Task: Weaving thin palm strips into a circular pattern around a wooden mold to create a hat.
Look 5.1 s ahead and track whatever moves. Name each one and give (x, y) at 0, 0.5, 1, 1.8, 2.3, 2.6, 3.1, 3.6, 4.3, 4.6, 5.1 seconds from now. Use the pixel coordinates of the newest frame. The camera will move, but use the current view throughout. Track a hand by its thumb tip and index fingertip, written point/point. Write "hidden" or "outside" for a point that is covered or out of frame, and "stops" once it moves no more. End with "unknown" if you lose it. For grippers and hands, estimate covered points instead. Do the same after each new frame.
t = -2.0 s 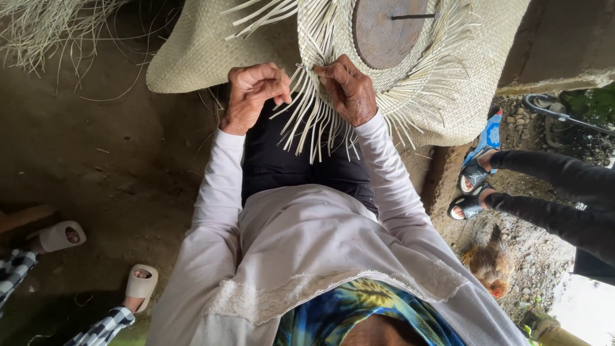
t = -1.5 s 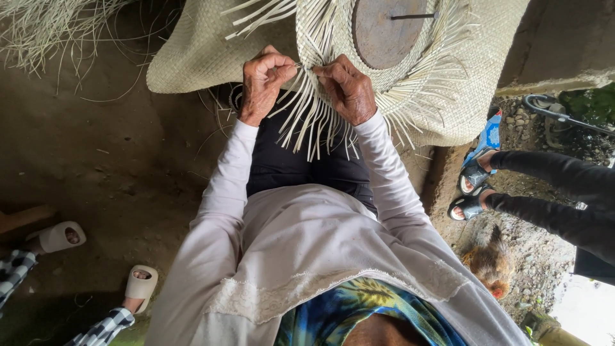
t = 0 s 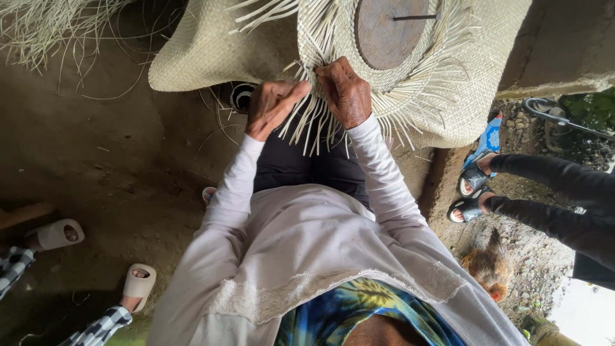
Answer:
left hand: (306, 86)/(286, 107) (304, 65)/(306, 65) (309, 61)/(300, 60) (312, 77)/(308, 66) (310, 78)/(307, 66) (311, 74)/(307, 65) (314, 74)/(309, 66) (304, 79)/(305, 66) (306, 76)/(305, 62) (299, 70)/(293, 50) (309, 80)/(310, 82)
right hand: (322, 76)/(321, 75) (328, 81)/(311, 66) (383, 108)/(364, 95) (351, 93)/(329, 79) (350, 85)/(331, 76) (349, 89)/(328, 78) (345, 89)/(329, 78) (343, 82)/(324, 73) (337, 78)/(322, 68) (333, 77)/(326, 74) (331, 77)/(328, 75)

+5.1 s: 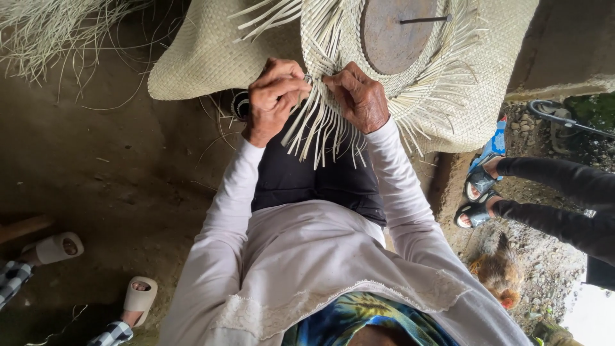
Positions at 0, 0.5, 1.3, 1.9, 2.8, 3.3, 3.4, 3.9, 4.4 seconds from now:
left hand: (308, 87)/(309, 89) (305, 84)/(299, 78) (309, 83)/(302, 77) (316, 76)/(309, 72) (317, 74)/(314, 74) (312, 73)/(310, 74) (314, 73)/(309, 74) (313, 70)/(305, 71) (312, 75)/(311, 73)
right hand: (330, 84)/(327, 81) (329, 83)/(329, 83) (328, 85)/(330, 88) (326, 84)/(331, 87) (329, 85)/(320, 81) (341, 94)/(316, 76) (348, 97)/(321, 77) (379, 103)/(359, 86) (352, 108)/(344, 102)

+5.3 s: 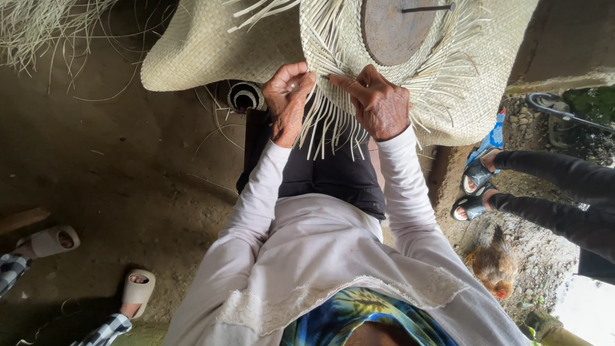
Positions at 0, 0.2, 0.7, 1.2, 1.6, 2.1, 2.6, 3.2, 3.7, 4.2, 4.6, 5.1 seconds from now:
right hand: (357, 86)/(335, 75) (350, 83)/(333, 75) (354, 90)/(330, 76) (343, 86)/(327, 76) (343, 83)/(330, 77) (345, 89)/(329, 77) (347, 87)/(326, 78) (337, 83)/(321, 73) (340, 84)/(318, 70) (336, 77)/(315, 68) (331, 81)/(315, 71) (340, 77)/(320, 70)

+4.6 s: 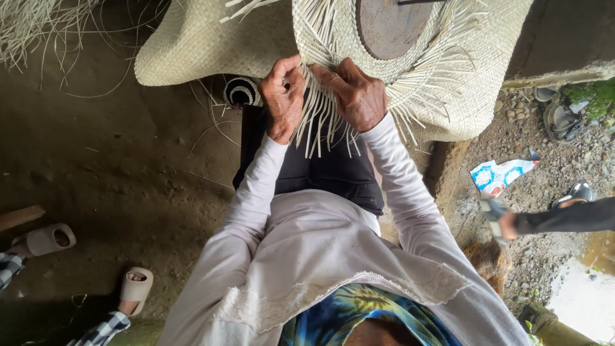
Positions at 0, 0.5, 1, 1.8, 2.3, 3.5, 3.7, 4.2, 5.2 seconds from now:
left hand: (307, 79)/(302, 60) (305, 72)/(302, 58) (304, 67)/(308, 64) (302, 76)/(296, 72) (304, 69)/(300, 65) (309, 70)/(302, 65) (311, 70)/(299, 59) (314, 63)/(298, 73) (308, 81)/(296, 92)
right hand: (332, 77)/(315, 66) (341, 72)/(321, 65) (330, 72)/(323, 69) (333, 73)/(326, 71) stops

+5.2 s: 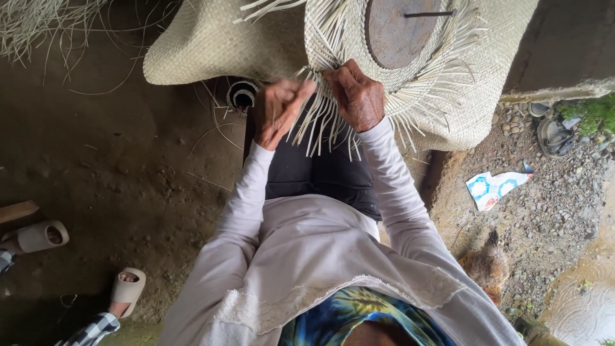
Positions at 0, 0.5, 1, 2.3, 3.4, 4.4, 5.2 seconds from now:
left hand: (312, 87)/(299, 96) (312, 69)/(313, 67) (309, 69)/(312, 73) (313, 80)/(309, 65) (315, 81)/(313, 71) (310, 82)/(309, 71) (305, 81)/(305, 65)
right hand: (332, 75)/(332, 81) (333, 82)/(327, 75) (339, 86)/(326, 71) (351, 90)/(334, 80) (346, 84)/(334, 79) (338, 80)/(326, 76) (332, 75)/(323, 74)

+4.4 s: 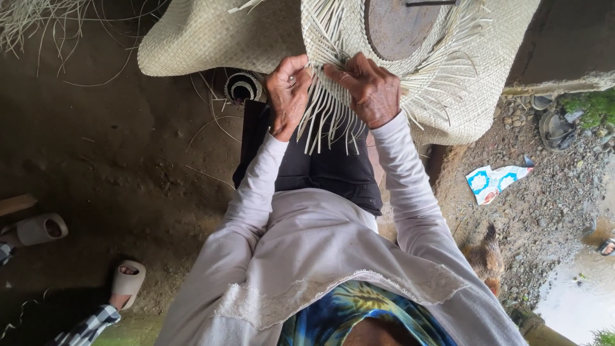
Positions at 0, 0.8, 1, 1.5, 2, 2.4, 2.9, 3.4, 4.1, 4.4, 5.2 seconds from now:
left hand: (311, 73)/(309, 62) (305, 72)/(305, 55) (310, 73)/(309, 57) (316, 64)/(320, 66) (305, 80)/(299, 66) (315, 71)/(311, 66) (316, 70)/(311, 61) (310, 72)/(290, 66) (316, 60)/(317, 57) (313, 61)/(314, 58) (315, 56)/(311, 57)
right hand: (339, 71)/(327, 67) (333, 66)/(324, 65) (337, 66)/(324, 63) (346, 69)/(333, 64) (345, 69)/(341, 66) (345, 69)/(341, 68) (343, 70)/(341, 70) (341, 68)/(335, 65) (337, 68)/(334, 63) (339, 72)/(324, 58) (391, 87)/(366, 70)

